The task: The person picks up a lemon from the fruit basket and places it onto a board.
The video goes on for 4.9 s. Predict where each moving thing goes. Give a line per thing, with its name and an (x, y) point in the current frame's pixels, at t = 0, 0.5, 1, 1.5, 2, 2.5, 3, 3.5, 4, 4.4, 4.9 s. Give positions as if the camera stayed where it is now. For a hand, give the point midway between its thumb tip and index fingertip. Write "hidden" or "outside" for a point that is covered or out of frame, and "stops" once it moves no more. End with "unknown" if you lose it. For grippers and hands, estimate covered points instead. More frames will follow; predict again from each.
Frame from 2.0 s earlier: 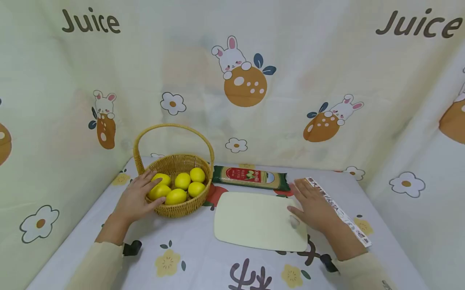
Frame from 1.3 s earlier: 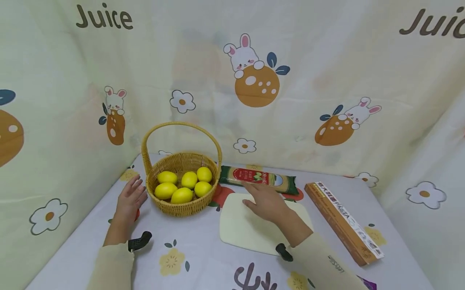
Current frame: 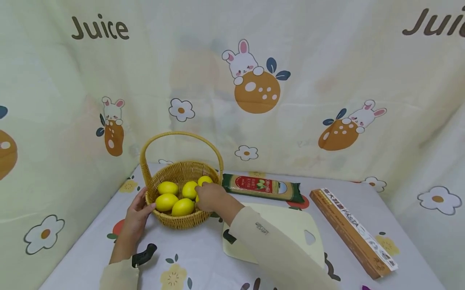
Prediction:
yellow lemon: (198, 198) (198, 199) (196, 197) (196, 193) (200, 193) (211, 195) (229, 198) (238, 204) stops
right hand: (205, 196) (209, 198) (204, 193) (207, 189) (211, 190) (220, 193) (236, 197) (246, 202) stops

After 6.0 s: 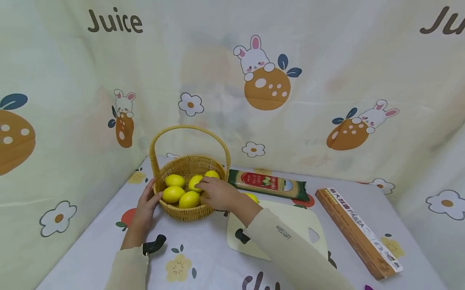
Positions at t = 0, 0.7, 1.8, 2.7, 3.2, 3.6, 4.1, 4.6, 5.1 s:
yellow lemon: (190, 200) (186, 200) (186, 201) (194, 193) (205, 192) (220, 192) (239, 196) (253, 200) (267, 204)
right hand: (207, 192) (193, 197) (195, 197) (202, 192) (212, 190) (226, 191) (245, 194) (258, 197) (270, 201)

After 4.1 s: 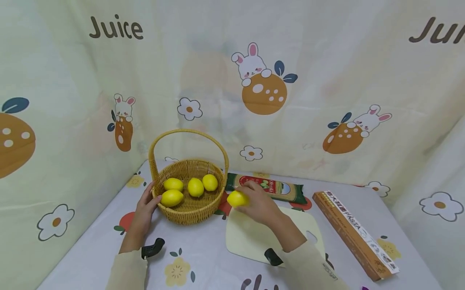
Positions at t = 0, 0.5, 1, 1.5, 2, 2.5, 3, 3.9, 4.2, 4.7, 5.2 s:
yellow lemon: (238, 198) (251, 202) (264, 206) (272, 209) (274, 210) stops
right hand: (243, 197) (255, 199) (268, 203) (276, 207) (278, 208) (279, 208) (280, 207) (280, 205) (274, 201) (248, 198) (225, 196)

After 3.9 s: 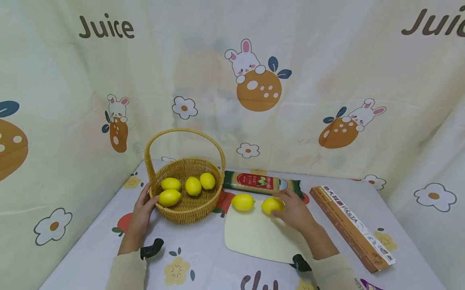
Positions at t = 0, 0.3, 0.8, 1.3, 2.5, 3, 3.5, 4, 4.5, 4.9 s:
right hand: (277, 201) (271, 198) (246, 196) (222, 195) (190, 194) (179, 191) (174, 193) (177, 196) (181, 195) (184, 194)

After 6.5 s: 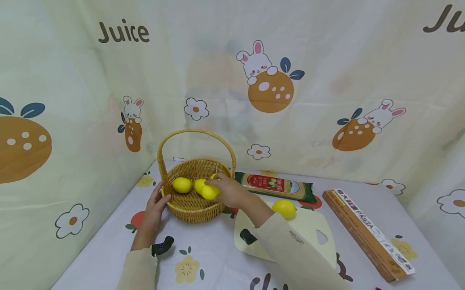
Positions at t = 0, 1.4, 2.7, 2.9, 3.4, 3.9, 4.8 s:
yellow lemon: (211, 191) (251, 193) (299, 204) (304, 206) (314, 211) (317, 216) (317, 217)
right hand: (218, 191) (257, 192) (304, 203) (308, 205) (318, 209) (321, 215) (323, 215)

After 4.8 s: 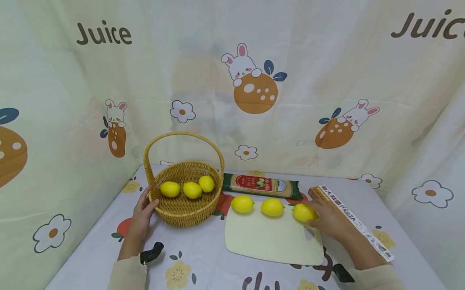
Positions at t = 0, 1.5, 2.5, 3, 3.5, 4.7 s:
right hand: (309, 210) (289, 199) (229, 193) (211, 190) (206, 186) (208, 180)

